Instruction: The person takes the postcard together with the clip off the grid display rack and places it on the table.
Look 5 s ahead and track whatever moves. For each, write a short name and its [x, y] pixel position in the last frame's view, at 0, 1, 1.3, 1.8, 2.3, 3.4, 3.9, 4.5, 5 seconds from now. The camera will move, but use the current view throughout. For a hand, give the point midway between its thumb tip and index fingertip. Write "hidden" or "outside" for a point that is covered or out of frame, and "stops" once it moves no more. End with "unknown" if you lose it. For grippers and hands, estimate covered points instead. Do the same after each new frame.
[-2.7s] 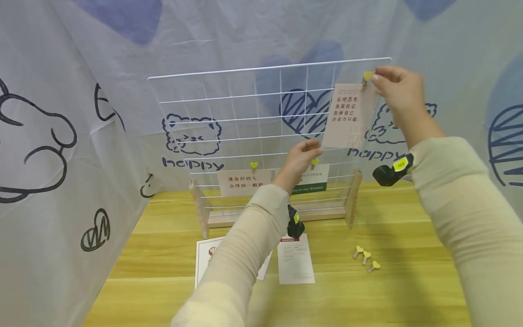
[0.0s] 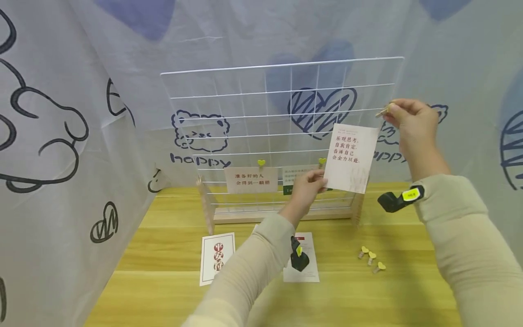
pink portrait postcard with four red text lines: [351, 159] [343, 207] [339, 216] [339, 231] [337, 242] [342, 260] [342, 263] [342, 263] [341, 268]
yellow heart clip: [383, 112] [370, 176] [371, 194] [372, 221] [372, 244] [371, 279] stops
left hand: [322, 175] [317, 218] [314, 225] [314, 240] [313, 250] [319, 266] [318, 269] stops
right hand: [380, 107] [368, 171] [367, 187] [370, 214] [370, 234] [364, 267] stops

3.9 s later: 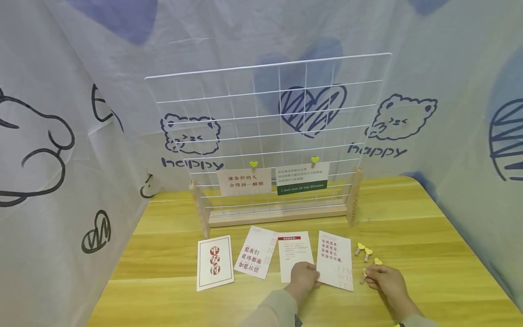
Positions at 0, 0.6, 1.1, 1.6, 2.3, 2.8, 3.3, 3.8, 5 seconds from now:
pink portrait postcard with four red text lines: [335, 261] [334, 262] [328, 271] stops
left hand: [314, 267] [313, 268] [311, 268] [309, 263] [294, 255] [280, 246] [264, 237] [246, 222] [214, 195]
right hand: [358, 265] [357, 265] [360, 265] [362, 263] [344, 256] [322, 243] [307, 224] [293, 208] [262, 169]

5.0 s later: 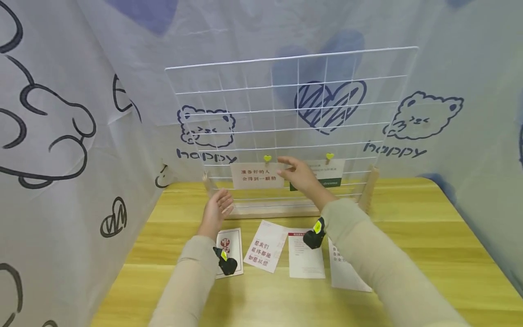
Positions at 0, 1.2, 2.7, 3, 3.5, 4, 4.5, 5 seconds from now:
pink landscape postcard with two red text lines: [257, 175] [257, 175] [255, 190] [256, 197] [262, 210] [265, 228] [263, 242] [265, 259]
yellow heart clip: [267, 161] [266, 161] [273, 168] [280, 177] [284, 191] [297, 206] [315, 224] [330, 250]
left hand: [226, 189] [235, 185] [234, 200] [235, 207] [240, 220] [241, 236] [239, 250] [240, 266]
right hand: [275, 164] [263, 158] [274, 164] [279, 174] [284, 186] [296, 201] [314, 218] [328, 241]

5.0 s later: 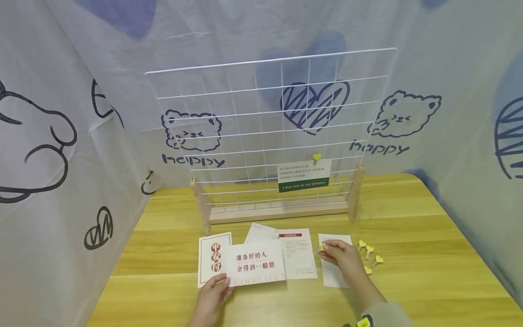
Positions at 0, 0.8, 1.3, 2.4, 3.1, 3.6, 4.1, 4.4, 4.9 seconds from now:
pink landscape postcard with two red text lines: [256, 263] [259, 288] [258, 297] [256, 305] stops
yellow heart clip: [320, 249] [349, 272] [367, 282] [377, 285] stops
left hand: [231, 271] [232, 294] [232, 305] [227, 309] [223, 305] [226, 288] [238, 268] [242, 255] [250, 234]
right hand: [318, 241] [345, 263] [362, 273] [372, 277] [375, 274] [373, 261] [355, 244] [347, 230] [329, 211]

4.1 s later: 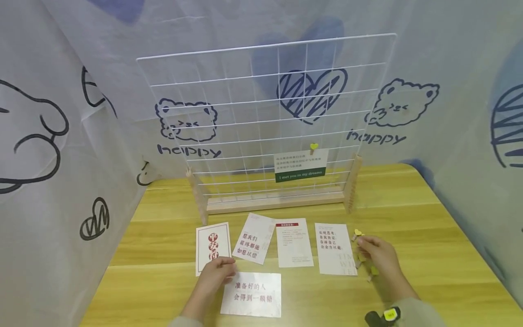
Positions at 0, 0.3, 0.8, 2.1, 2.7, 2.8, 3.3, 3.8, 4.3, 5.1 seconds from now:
left hand: [235, 258] [239, 246] [247, 225] [260, 185] [268, 176] [269, 175] [273, 173] [275, 170] [275, 170] [273, 174]
right hand: [351, 234] [343, 220] [326, 201] [314, 152] [311, 144] [311, 144] [308, 144] [307, 144] [308, 146] [313, 143]

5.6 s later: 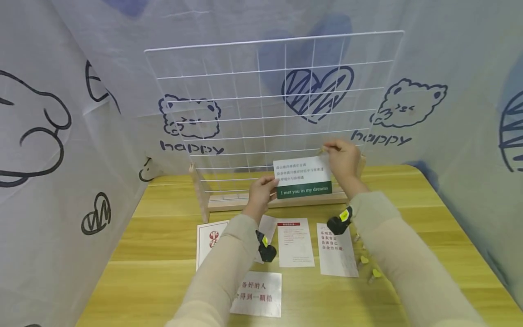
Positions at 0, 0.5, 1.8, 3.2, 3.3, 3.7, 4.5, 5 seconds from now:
white and green postcard: [303, 177] [303, 187] [306, 225] [308, 274] [308, 276] [309, 285] [313, 302] [315, 304]
yellow heart clip: [324, 150] [328, 160] [340, 188] [356, 242] [357, 245] [367, 261] [376, 292] [378, 291]
left hand: [276, 178] [275, 187] [276, 220] [278, 263] [278, 264] [279, 272] [284, 290] [284, 292]
right hand: [320, 146] [326, 155] [339, 183] [354, 232] [356, 236] [362, 251] [368, 277] [373, 278]

